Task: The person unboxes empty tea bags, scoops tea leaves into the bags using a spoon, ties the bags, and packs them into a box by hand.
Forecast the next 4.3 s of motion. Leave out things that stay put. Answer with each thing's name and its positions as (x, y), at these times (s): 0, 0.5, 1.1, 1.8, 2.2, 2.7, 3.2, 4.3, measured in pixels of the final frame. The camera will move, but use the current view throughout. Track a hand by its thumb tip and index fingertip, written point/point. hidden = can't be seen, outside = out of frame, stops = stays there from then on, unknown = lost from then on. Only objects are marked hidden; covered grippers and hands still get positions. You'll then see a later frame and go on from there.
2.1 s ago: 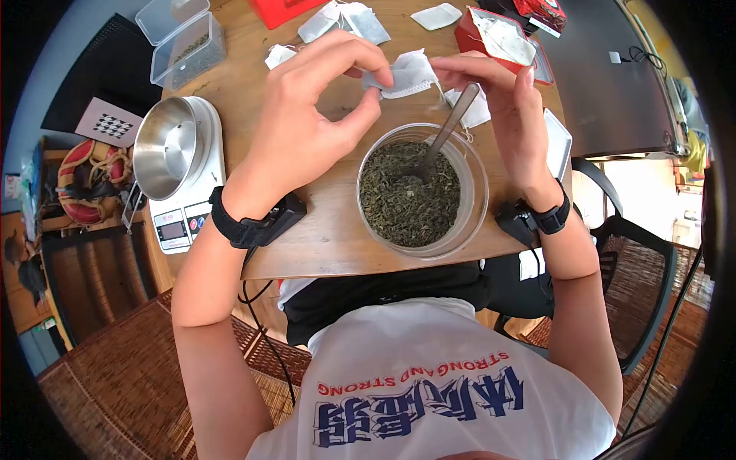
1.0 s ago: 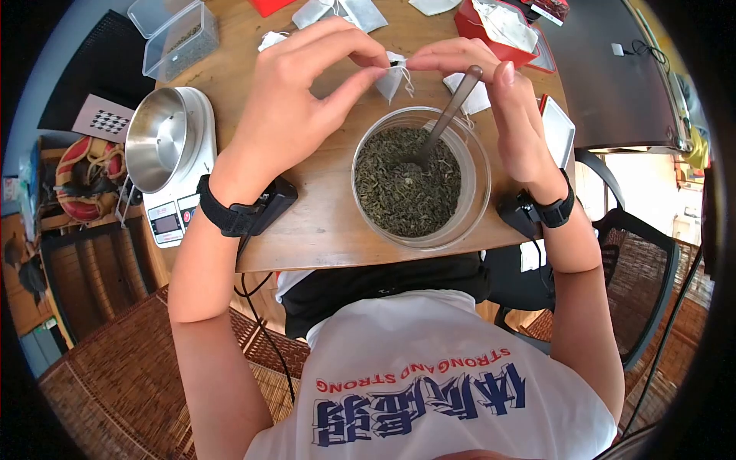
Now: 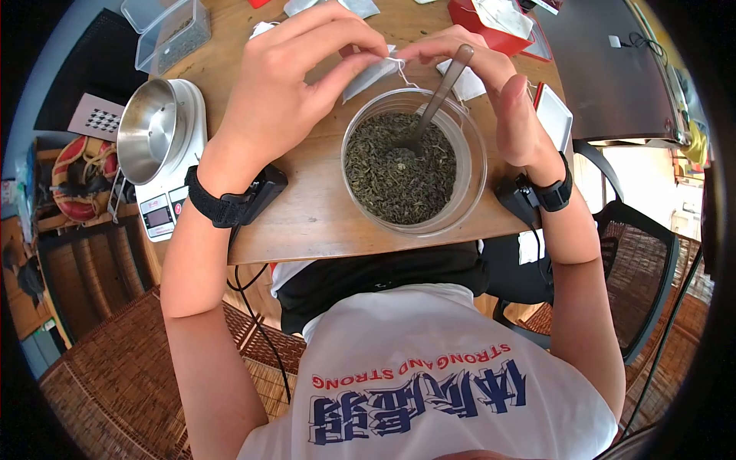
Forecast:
white drawstring tea bag: (370, 76) (432, 4) (412, 79) (398, 131) (411, 140) (392, 123) (409, 122) (417, 141)
left hand: (368, 58)/(380, 48) (360, 44)/(372, 7) (376, 97)/(411, 43) (390, 152)/(414, 114) (400, 151)/(426, 107) (395, 140)/(433, 81) (409, 116)/(429, 31) (409, 118)/(410, 105)
right hand: (523, 90)/(413, 57) (562, 21)/outside (539, 87)/(479, 74) (580, 67)/(474, 76) (565, 65)/(469, 78) (449, 112)/(447, 93) (428, 153)/(417, 56) (472, 92)/(443, 87)

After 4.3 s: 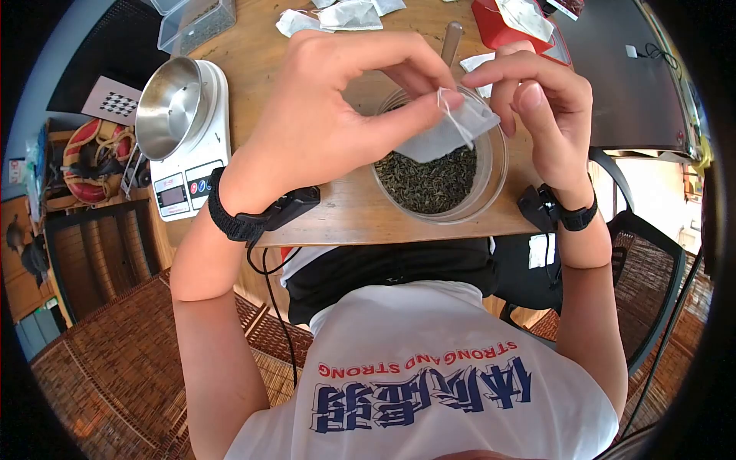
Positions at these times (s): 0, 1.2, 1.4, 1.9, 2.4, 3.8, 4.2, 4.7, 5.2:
white drawstring tea bag: (446, 129) (443, 123) (435, 112) (452, 120) (442, 131) (475, 122) (493, 94) (491, 123) (509, 116)
left hand: (440, 106)/(441, 93) (431, 94)/(437, 83) (429, 82)/(436, 72) (417, 59)/(433, 29) (443, 129)/(459, 106) (443, 127)/(446, 103) (436, 116)/(429, 96) (407, 61)/(398, 103) (420, 70)/(397, 112)
right hand: (500, 86)/(473, 79) (465, 138)/(476, 114) (462, 136)/(474, 107) (479, 118)/(487, 116) (484, 137)/(476, 131) (472, 163)/(479, 97) (499, 130)/(483, 43) (476, 141)/(491, 107) (494, 112)/(507, 98)

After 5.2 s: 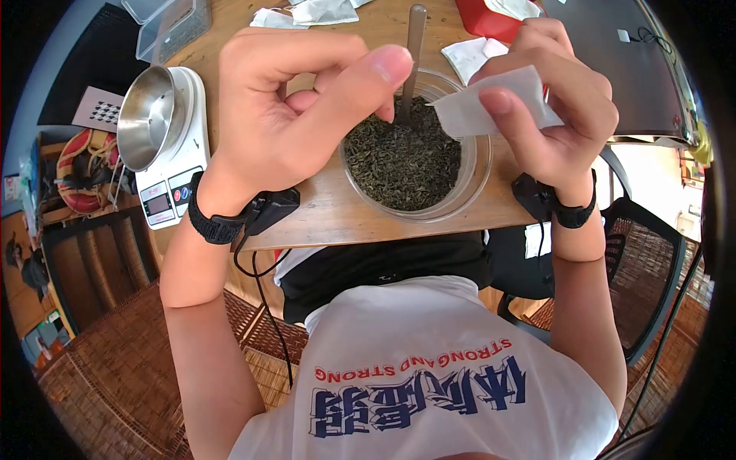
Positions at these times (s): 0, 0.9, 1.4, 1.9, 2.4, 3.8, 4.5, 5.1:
white drawstring tea bag: (489, 103) (485, 106) (477, 128) (475, 60) (470, 59) outside (521, 5) (521, 5)
white drawstring tea bag: (324, 10) (324, 10) (324, 10) (324, 10) (324, 10) (324, 10) (324, 10) (351, 36)
left hand: (382, 60)/(366, 107) (395, 60)/(379, 99) (414, 120)/(408, 114) (406, 83)/(401, 79) (401, 80)/(398, 76) (393, 45)/(378, 77) (341, 51)/(331, 43) (329, 69)/(339, 49)
right hand: (472, 100)/(486, 84) (472, 89)/(478, 86) (474, 99)/(467, 86) (513, 67)/(492, 55) (493, 71)/(502, 80) outside/(526, 20) outside (505, 0)/outside

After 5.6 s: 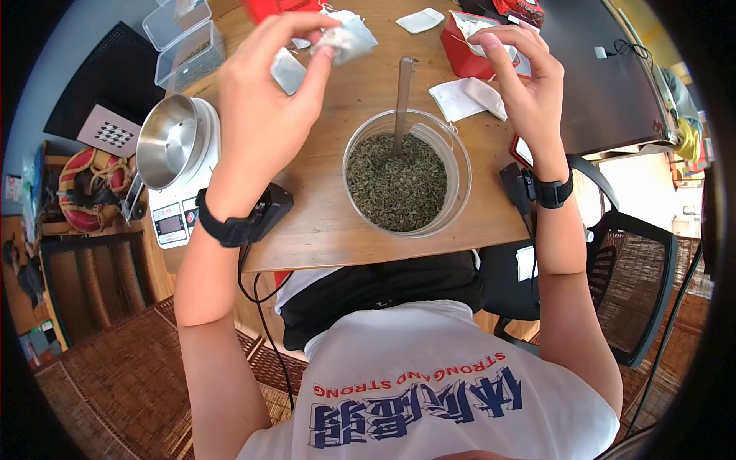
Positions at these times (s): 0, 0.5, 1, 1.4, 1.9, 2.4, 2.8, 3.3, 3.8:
white drawstring tea bag: (345, 40) (416, 125) (412, 143) (423, 153) (414, 151) (436, 149) (425, 138) (404, 107) (385, 141)
left hand: (326, 53)/(332, 35) (384, 109)/(395, 69) (395, 117)/(407, 98) (405, 137)/(415, 129) (397, 128)/(410, 121) (400, 128)/(413, 113) (407, 170)/(400, 121) (397, 118)/(389, 102) (391, 153)/(383, 135)
right hand: (481, 42)/(481, 39) (473, 86)/(468, 76) (444, 136)/(440, 126) (448, 136)/(453, 127) (454, 151)/(448, 129) (448, 144)/(451, 124) (460, 147)/(459, 131) (455, 149)/(448, 134) (457, 125)/(448, 123)

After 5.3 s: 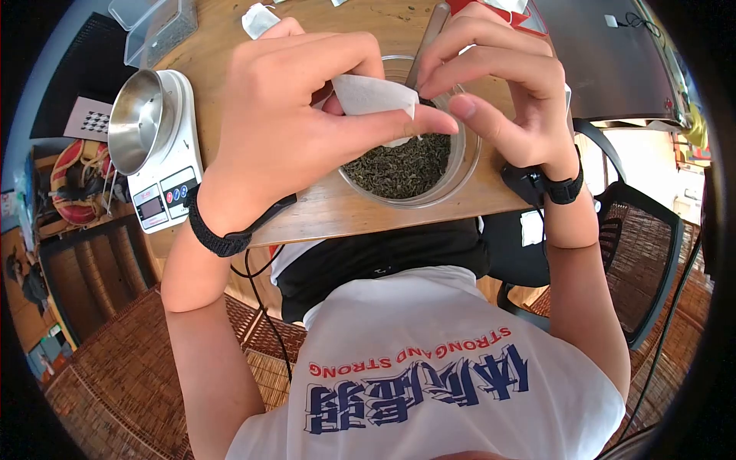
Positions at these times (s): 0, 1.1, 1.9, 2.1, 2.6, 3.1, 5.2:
white drawstring tea bag: (375, 101) (398, 64) (397, 55) (379, 101) (368, 104) outside outside
left hand: (411, 120)/(357, 97) (410, 83)/(391, 60) (400, 89)/(382, 68) (407, 103)/(404, 78) (392, 98)/(397, 89) (421, 132)/(405, 122) unknown
right hand: (458, 100)/(447, 88) (450, 112)/(456, 94) (466, 61)/(468, 59) (451, 93)/(451, 91) (482, 78)/(476, 78) outside unknown

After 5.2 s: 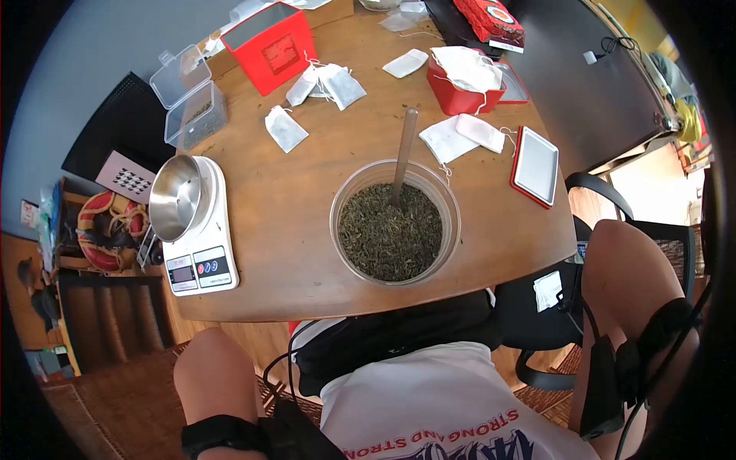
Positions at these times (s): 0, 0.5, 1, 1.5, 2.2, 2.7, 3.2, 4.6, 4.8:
white drawstring tea bag: (285, 129) (285, 129) (290, 122) (401, 187) (384, 161) (396, 174) (397, 166) (381, 196) (378, 197)

